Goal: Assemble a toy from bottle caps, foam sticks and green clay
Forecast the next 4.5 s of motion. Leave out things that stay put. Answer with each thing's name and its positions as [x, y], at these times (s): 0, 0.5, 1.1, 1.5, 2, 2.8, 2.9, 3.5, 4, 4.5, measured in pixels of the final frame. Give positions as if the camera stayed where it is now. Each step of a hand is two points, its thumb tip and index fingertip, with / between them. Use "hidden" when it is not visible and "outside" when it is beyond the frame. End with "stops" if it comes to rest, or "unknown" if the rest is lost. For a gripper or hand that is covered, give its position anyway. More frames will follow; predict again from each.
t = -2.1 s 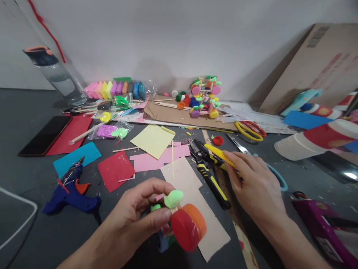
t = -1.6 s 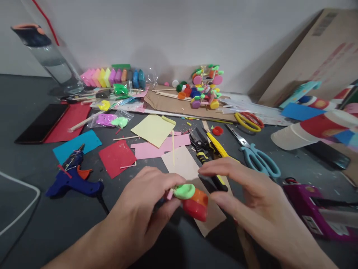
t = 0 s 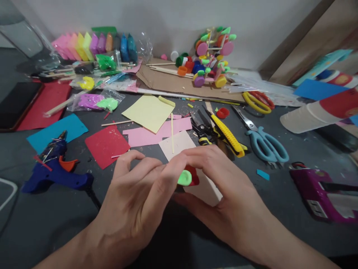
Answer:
toy bike of bottle caps, pink sticks and green clay: [183, 179] [177, 174] [175, 181] [172, 181] [174, 182] stops
left hand: [167, 179]/[186, 154] [168, 180]/[176, 156] [167, 175]/[183, 163] [165, 181]/[180, 159] [160, 175]/[177, 157] [163, 174]/[178, 156] [162, 174]/[178, 157] [162, 175]/[178, 159] [163, 175]/[183, 160] [162, 174]/[180, 162]
right hand: [176, 186]/[177, 170] [181, 173]/[176, 170] [173, 183]/[175, 179] [175, 181]/[171, 177] [179, 180]/[173, 180] [177, 181]/[171, 179] [176, 182]/[171, 178] [175, 181]/[170, 175] [176, 181]/[170, 181] [177, 181]/[173, 182]

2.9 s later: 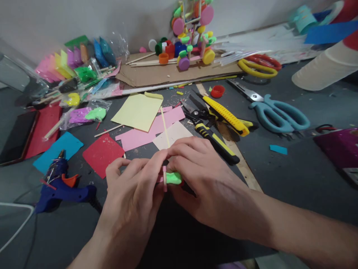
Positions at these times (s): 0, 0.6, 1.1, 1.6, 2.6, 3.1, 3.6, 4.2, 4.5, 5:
toy bike of bottle caps, pink sticks and green clay: [169, 179] [170, 179] [170, 179] [170, 179] [169, 178] [164, 175] [160, 179] stops
right hand: [171, 178]/[166, 175] [170, 178]/[165, 172] [172, 177]/[166, 178] [172, 177]/[169, 179] [181, 170]/[173, 170] [175, 180]/[171, 182] [175, 172]/[156, 168] [170, 175]/[156, 170] [169, 176]/[162, 181] [169, 180]/[164, 185]

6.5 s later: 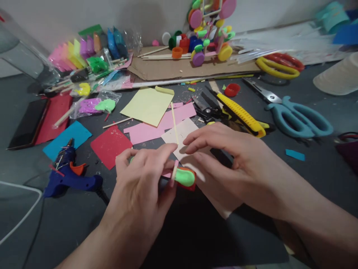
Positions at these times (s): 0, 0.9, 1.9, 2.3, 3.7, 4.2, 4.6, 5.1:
toy bike of bottle caps, pink sticks and green clay: [179, 176] [193, 181] [218, 214] [198, 213] [196, 215] [194, 220] [198, 219] [201, 218]
left hand: [165, 172]/[178, 148] [176, 178]/[184, 147] [178, 187]/[186, 171] [186, 187]/[180, 188] [173, 185]/[178, 183] [185, 197]/[184, 204] [186, 200]/[183, 204] [179, 199]/[186, 211]
right hand: [193, 153]/[187, 159] [200, 194]/[195, 178] [217, 149]/[180, 147] [194, 158]/[171, 156] [185, 163]/[171, 160] [182, 169]/[167, 161] [181, 165]/[169, 162] [182, 166]/[169, 166]

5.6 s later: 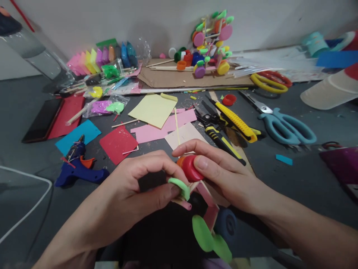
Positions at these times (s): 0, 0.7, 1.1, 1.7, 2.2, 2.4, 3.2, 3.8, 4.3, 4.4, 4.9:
toy bike of bottle caps, pink sticks and green clay: [200, 197] [200, 198] [200, 198] [202, 198] [200, 196] [202, 193] [198, 192] [179, 173] [168, 173] [168, 174] [169, 177]
left hand: [182, 184]/[190, 189] [180, 188]/[189, 194] [182, 188]/[191, 190] [182, 189]/[196, 191] [183, 185]/[188, 186] [180, 178]/[187, 166] [178, 165]/[178, 167] [183, 190]/[177, 151] [165, 171]/[169, 157] [168, 172]/[169, 164] [168, 173]/[169, 171]
right hand: [185, 154]/[175, 158] [184, 155]/[174, 160] [185, 155]/[175, 159] [187, 156]/[177, 159] [185, 153]/[175, 157] [189, 150]/[177, 153] [189, 150]/[177, 154] [206, 171]/[189, 151] [184, 178]/[182, 155] [182, 179]/[180, 156] [181, 178]/[181, 158]

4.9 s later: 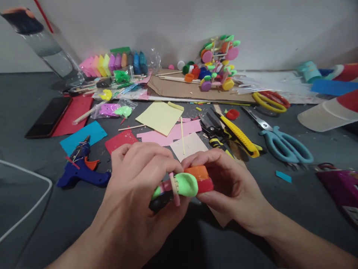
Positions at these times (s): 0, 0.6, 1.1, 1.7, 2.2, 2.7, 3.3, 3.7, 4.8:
left hand: [178, 183]/[182, 181] [174, 181]/[180, 183] [175, 181]/[181, 181] [172, 179]/[185, 177] [173, 178]/[186, 174] [175, 179]/[189, 169] [169, 177]/[188, 168] [169, 176]/[187, 169] [171, 176]/[187, 160]
right hand: [193, 190]/[193, 170] [186, 190]/[183, 168] [185, 188]/[180, 179] [185, 188]/[184, 184] [186, 184]/[186, 183] [186, 186]/[184, 180] [184, 186]/[181, 183] [185, 187]/[181, 182] [189, 182]/[192, 183]

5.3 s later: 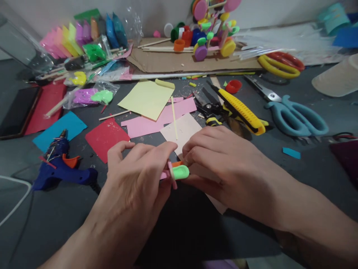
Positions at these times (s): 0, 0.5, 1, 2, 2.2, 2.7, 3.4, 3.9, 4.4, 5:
toy bike of bottle caps, pink sticks and green clay: [174, 173] [174, 173] [175, 174] [175, 177] [175, 176] [173, 176] [173, 176] [171, 176] [163, 175] [206, 218]
left hand: [161, 166]/[178, 145] [158, 168]/[177, 147] [162, 168]/[177, 148] [163, 167]/[181, 150] [163, 167]/[182, 151] [173, 172]/[178, 168] [170, 172]/[177, 167] [167, 173]/[176, 164] [137, 138]/[142, 120] [192, 169]/[199, 171]
right hand: [182, 171]/[186, 169] [184, 165]/[188, 174] [184, 167]/[187, 172] [178, 176]/[179, 171] [177, 178]/[181, 176] [176, 175]/[178, 177] [177, 175]/[176, 176] [178, 181]/[174, 167] [183, 173]/[177, 169] unknown

